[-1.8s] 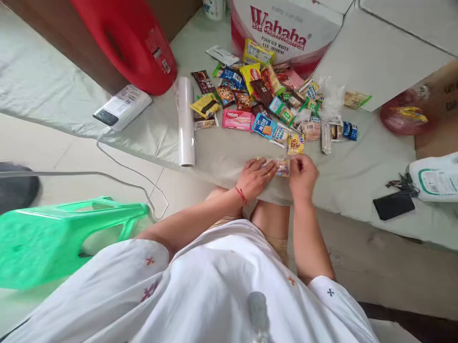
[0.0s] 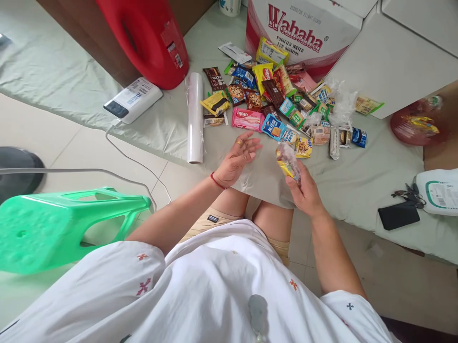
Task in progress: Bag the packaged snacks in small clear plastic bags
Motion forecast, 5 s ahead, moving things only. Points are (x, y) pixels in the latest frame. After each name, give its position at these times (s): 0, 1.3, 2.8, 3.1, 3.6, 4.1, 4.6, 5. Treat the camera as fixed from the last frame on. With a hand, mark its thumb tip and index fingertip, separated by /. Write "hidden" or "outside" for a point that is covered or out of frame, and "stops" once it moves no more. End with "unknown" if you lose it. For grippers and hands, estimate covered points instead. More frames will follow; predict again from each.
yellow snack packet wrapped in clear plastic: (288, 162) hidden (433, 108) stops
sheet of clear plastic wrap: hidden hidden (381, 88) (312, 162) (288, 188) (291, 191) (297, 193) (300, 193)
left hand: (258, 153)/(256, 129) (254, 167)/(254, 161) (243, 165)/(249, 168) (279, 164)/(280, 167) (293, 182)/(287, 188) (288, 188)/(282, 194) (279, 183)/(273, 187) (293, 205)/(290, 197)

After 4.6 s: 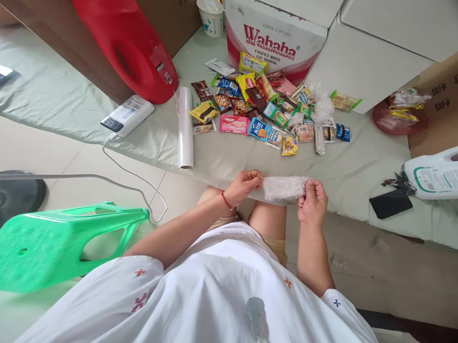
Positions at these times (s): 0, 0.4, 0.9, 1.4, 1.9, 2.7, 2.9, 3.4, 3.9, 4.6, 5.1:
sheet of clear plastic wrap: (284, 188) (288, 188) (285, 180) (271, 178) (265, 178) (266, 181) (262, 182) (268, 174) (261, 174) (264, 176) (257, 178)
left hand: (266, 179)/(261, 184) (281, 200)/(279, 192) (273, 180)/(269, 182) (261, 162)/(254, 169) (252, 157)/(245, 166) (254, 162)/(248, 167) (246, 160)/(241, 165) (239, 144)/(235, 151) (278, 178)/(271, 194) (275, 180)/(276, 200) (267, 200)/(268, 203)
right hand: (310, 179)/(307, 185) (308, 177)/(306, 184) (288, 182)/(289, 186) (296, 184)/(290, 190) (287, 183)/(288, 190) (280, 169)/(285, 170) (280, 167)/(283, 171) (314, 188)/(316, 190) (291, 199)/(289, 195) (273, 192)/(276, 188) (266, 190)/(272, 187)

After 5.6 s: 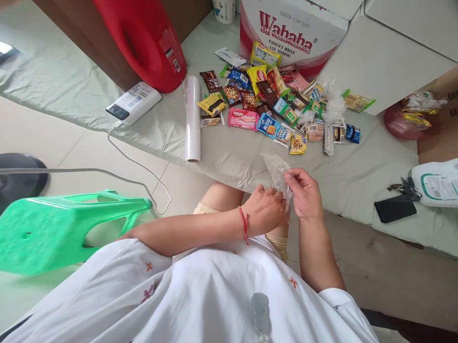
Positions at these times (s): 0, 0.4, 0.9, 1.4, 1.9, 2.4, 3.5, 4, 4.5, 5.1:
sheet of clear plastic wrap: (279, 176) (288, 175) (283, 188) (292, 182) (286, 187) (284, 183) (284, 174) (289, 175) (294, 178) (295, 172)
left hand: (286, 217)/(276, 214) (295, 187)/(277, 191) (288, 180)/(283, 186) (272, 166)/(266, 172) (284, 170)/(275, 176) (255, 158)/(248, 163) (260, 150)/(254, 154) (262, 155)/(258, 158) (251, 148)/(251, 148) (261, 152)/(260, 152)
right hand: (284, 174)/(285, 175) (304, 179)/(300, 181) (293, 183)/(288, 183) (310, 179)/(307, 182) (307, 181)/(303, 183) (330, 186)/(329, 188) (306, 181)/(315, 175) (310, 178)/(324, 169) (328, 189)/(333, 185) (292, 181)/(292, 175)

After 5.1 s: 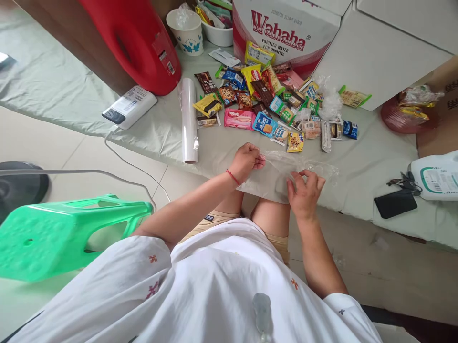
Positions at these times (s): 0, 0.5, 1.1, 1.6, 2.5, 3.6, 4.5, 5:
sheet of clear plastic wrap: (293, 170) (284, 186) (278, 183) (279, 183) (273, 176) (270, 171) (271, 164) (266, 162)
left hand: (259, 151)/(258, 151) (257, 152)/(258, 154) (254, 152)/(253, 154) (256, 148)/(253, 149) (249, 152)/(248, 151) (248, 147)/(244, 154) (246, 151)/(247, 156) (253, 143)/(250, 138)
right hand: (291, 179)/(291, 173) (261, 200)/(259, 198) (291, 202)/(298, 192) (317, 177)/(317, 177) (292, 152)/(293, 154) (299, 132)/(296, 128) (254, 191)/(248, 175) (249, 201)/(242, 183)

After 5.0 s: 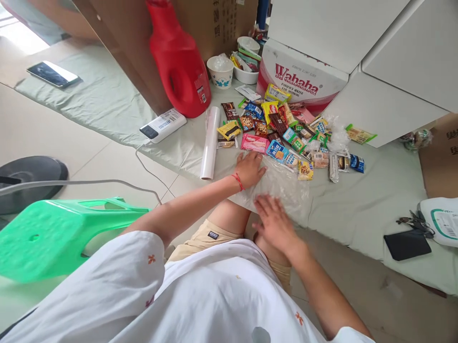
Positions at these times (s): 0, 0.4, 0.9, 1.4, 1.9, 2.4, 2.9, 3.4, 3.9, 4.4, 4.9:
sheet of clear plastic wrap: (276, 187) (273, 193) (272, 190) (271, 188) (269, 187) (262, 190) (265, 192) (266, 193) (263, 192) (265, 186) (269, 189)
dark brown wrapped snack bar: (278, 124) (278, 124) (278, 124) (285, 126) (310, 104) (265, 182) (267, 184) stops
left hand: (266, 168)/(262, 162) (257, 182)/(263, 168) (254, 182)/(260, 168) (254, 180)/(259, 168) (254, 180)/(259, 167) (251, 179)/(256, 163) (256, 158)/(264, 155) (231, 185)/(241, 186) (237, 193)/(238, 196) (237, 176)/(236, 171) (255, 174)/(258, 175)
right hand: (256, 224)/(251, 205) (289, 179)/(287, 166) (298, 134)/(297, 136) (284, 136)/(286, 130) (297, 118)/(304, 112) (268, 186)/(270, 173) (301, 171)/(299, 170) (286, 221)/(284, 209) (289, 206)/(284, 204) (296, 186)/(297, 181) (267, 197)/(258, 187)

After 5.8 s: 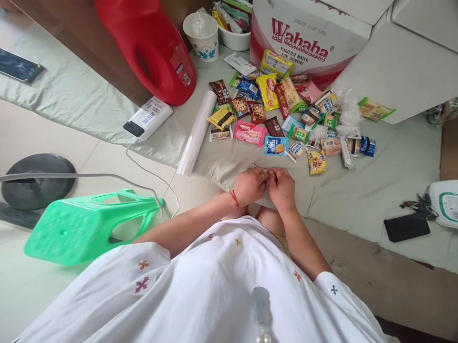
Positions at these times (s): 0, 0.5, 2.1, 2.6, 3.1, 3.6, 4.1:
white plastic bowl: (235, 33) (235, 33) (235, 33) (237, 34) (230, 48) (296, 53) (346, 3)
bunch of assorted snack packets: (234, 17) (234, 17) (234, 17) (231, 16) (224, 32) (293, 35) (311, 110)
left hand: (264, 180)/(267, 181) (262, 178)/(272, 173) (229, 129)/(226, 133) (246, 50)/(242, 30) (234, 57)/(238, 58) (283, 72)/(279, 71) (301, 36)/(295, 39)
right hand: (271, 173)/(267, 171) (269, 191)/(266, 176) (387, 148)/(380, 151) (329, 179)/(327, 175) (328, 179)/(327, 176) (330, 179)/(328, 175) (346, 174)/(343, 171)

